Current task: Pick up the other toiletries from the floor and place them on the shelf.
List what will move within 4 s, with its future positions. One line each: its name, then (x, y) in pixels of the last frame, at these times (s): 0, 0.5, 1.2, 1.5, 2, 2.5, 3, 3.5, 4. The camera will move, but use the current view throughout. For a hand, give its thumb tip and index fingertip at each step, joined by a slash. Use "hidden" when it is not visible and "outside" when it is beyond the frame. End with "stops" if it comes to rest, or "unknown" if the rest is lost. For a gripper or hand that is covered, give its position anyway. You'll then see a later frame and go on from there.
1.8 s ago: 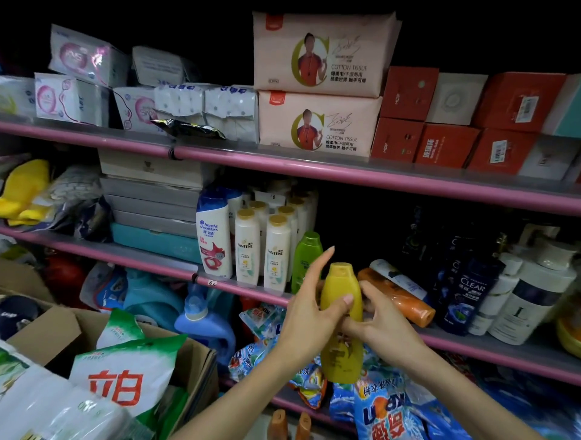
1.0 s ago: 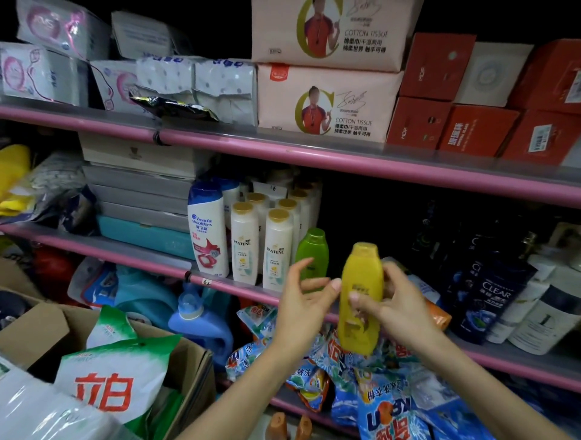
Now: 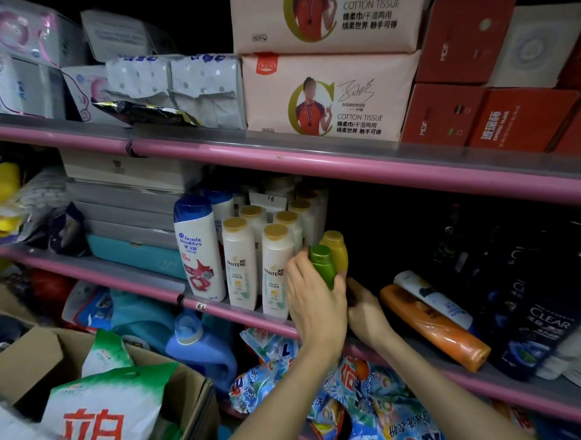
orange shampoo bottle: (434, 327) (434, 327) (434, 327) (430, 324) (461, 339) (446, 324) (433, 321) (371, 271) (340, 246)
left hand: (341, 271)/(307, 247) (342, 271)/(311, 249) (338, 302)/(300, 261) (387, 378)/(360, 326) (493, 394)/(438, 309) (460, 337)/(425, 289) (405, 293)/(391, 251) (342, 267)/(316, 236) (342, 287)/(307, 247)
right hand: (331, 298)/(328, 280) (328, 295)/(325, 286) (362, 306)/(366, 272) (431, 346)/(441, 307) (429, 303)/(413, 330) (433, 274)/(415, 289) (407, 320)/(417, 310) (356, 299)/(366, 280) (335, 289)/(336, 277)

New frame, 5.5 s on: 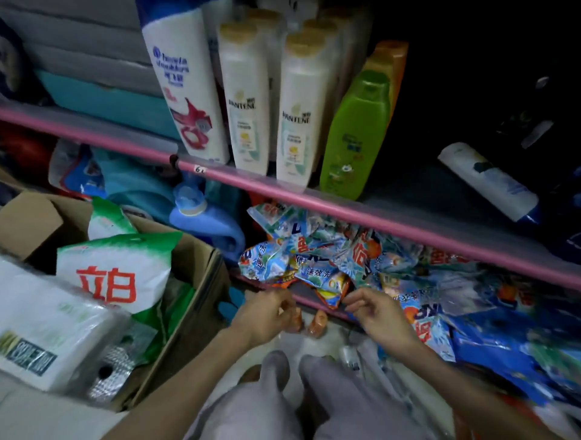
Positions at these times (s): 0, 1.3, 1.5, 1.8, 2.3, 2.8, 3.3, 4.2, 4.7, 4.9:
orange shampoo bottle: (294, 319) (268, 312) (258, 309) (285, 323) outside hidden hidden hidden outside outside
orange shampoo bottle: (318, 324) (333, 317) (372, 321) (534, 254) (518, 212) (477, 169) stops
left hand: (293, 309)/(294, 307) (272, 311)/(270, 292) (266, 292)/(257, 263) (292, 260)/(281, 216) (374, 221)/(395, 166) (464, 154)/(518, 157) (520, 216)/(475, 174) (506, 233)/(567, 168) outside/(523, 242) (550, 310)/(467, 231)
right hand: (366, 307)/(345, 306) (344, 317)/(346, 310) (408, 331)/(411, 313) outside (540, 279)/outside (416, 426)/(433, 327) (420, 393)/(472, 360) (432, 379)/(460, 343) (476, 342)/(472, 275) outside

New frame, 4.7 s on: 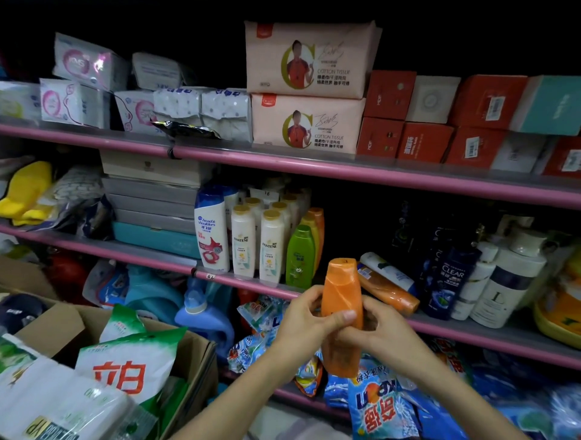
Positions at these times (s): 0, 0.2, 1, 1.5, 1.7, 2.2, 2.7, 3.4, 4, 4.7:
orange shampoo bottle: (342, 318) (331, 314) (339, 274) (333, 232) (334, 230) (325, 219) (322, 213) stops
orange shampoo bottle: (389, 290) (389, 290) (389, 290) (389, 290) (389, 290) (389, 290) (389, 290) (355, 259) (379, 271) (366, 238)
left hand: (356, 314)/(344, 291) (346, 310)/(334, 292) (343, 287)/(318, 264) (316, 281)/(280, 270) (318, 285)/(285, 276) (315, 284)/(285, 275) (314, 285)/(285, 276) (320, 298)/(299, 288) (368, 304)/(355, 275) (373, 266)/(362, 256)
right hand: (333, 330)/(333, 307) (358, 291)/(361, 240) (336, 269)/(342, 255) (330, 228)/(335, 226) (329, 249)/(332, 240) (322, 250)/(318, 247) (319, 251)/(315, 242) (373, 297)/(374, 267) (373, 275)/(377, 272) (372, 264)/(362, 254)

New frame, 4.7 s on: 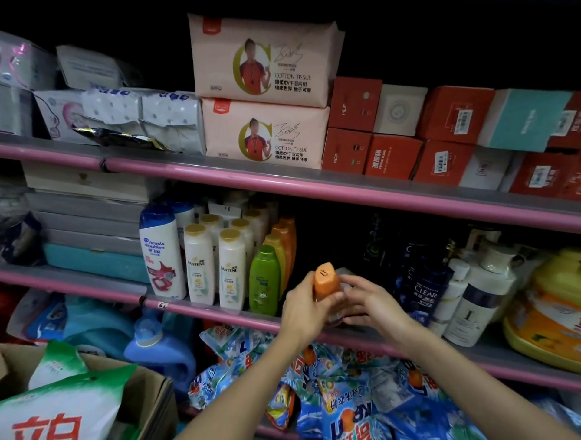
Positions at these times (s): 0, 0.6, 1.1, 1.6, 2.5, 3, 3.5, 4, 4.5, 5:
orange shampoo bottle: (327, 286) (336, 282) (335, 283) (320, 267) (301, 228) (298, 223) (297, 219) stops
small white shampoo bottle with blue cap: (364, 293) (364, 293) (364, 293) (364, 293) (364, 293) (364, 293) (364, 293) (339, 279) (356, 301) (331, 283)
left hand: (343, 291)/(332, 279) (337, 263)/(336, 243) (326, 283)/(322, 257) (282, 306)/(244, 295) (291, 318)/(255, 298) (289, 314)/(253, 297) (286, 312)/(252, 297) (275, 317)/(246, 306) (345, 332)/(324, 296) (331, 278)/(322, 258)
right hand: (343, 288)/(332, 277) (327, 297)/(339, 255) (322, 299)/(334, 281) (312, 287)/(323, 275) (298, 260)/(301, 254) (293, 260)/(293, 254) (294, 262)/(294, 256) (335, 288)/(341, 265) (340, 286)/(346, 264) (333, 287)/(320, 295)

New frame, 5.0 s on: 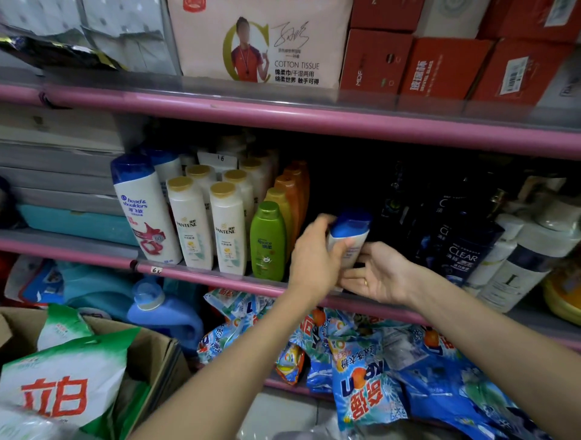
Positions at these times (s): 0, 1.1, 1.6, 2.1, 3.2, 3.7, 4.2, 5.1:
small white shampoo bottle with blue cap: (347, 245) (313, 249) stops
green shampoo bottle: hidden hidden hidden hidden (260, 423) (242, 423) (221, 408) (237, 339)
white Clear shampoo bottle: hidden hidden hidden hidden hidden outside (304, 429) (392, 263)
left hand: (347, 239)/(337, 216) (322, 211)/(329, 196) (321, 214)/(328, 193) (245, 337)/(253, 322) (258, 433)/(256, 428) outside/(240, 429) (233, 425)/(225, 408) (265, 341)/(251, 309)
right hand: (348, 248)/(332, 258) (309, 269)/(312, 254) (311, 273)/(313, 255) (324, 346)/(317, 342) (253, 427)/(257, 414) outside outside (366, 268)/(395, 242)

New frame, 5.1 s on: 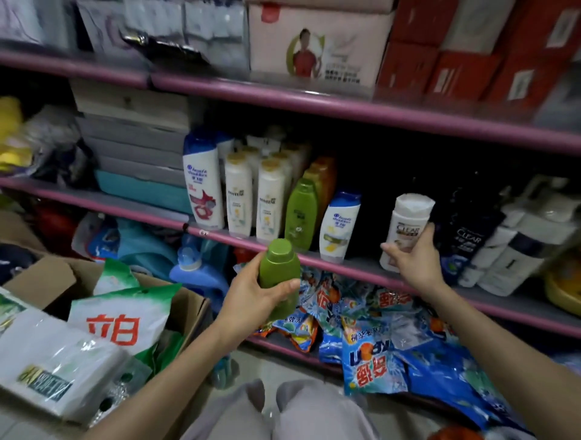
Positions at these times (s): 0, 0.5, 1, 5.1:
green shampoo bottle: (280, 278) (323, 275) (383, 285) hidden
left hand: (302, 280)/(291, 257) (347, 261)/(337, 247) (405, 267)/(402, 247) (316, 241)/(286, 221)
right hand: (383, 244)/(410, 225) (416, 226)/(446, 200) (383, 249)/(387, 217) (359, 158)/(351, 153)

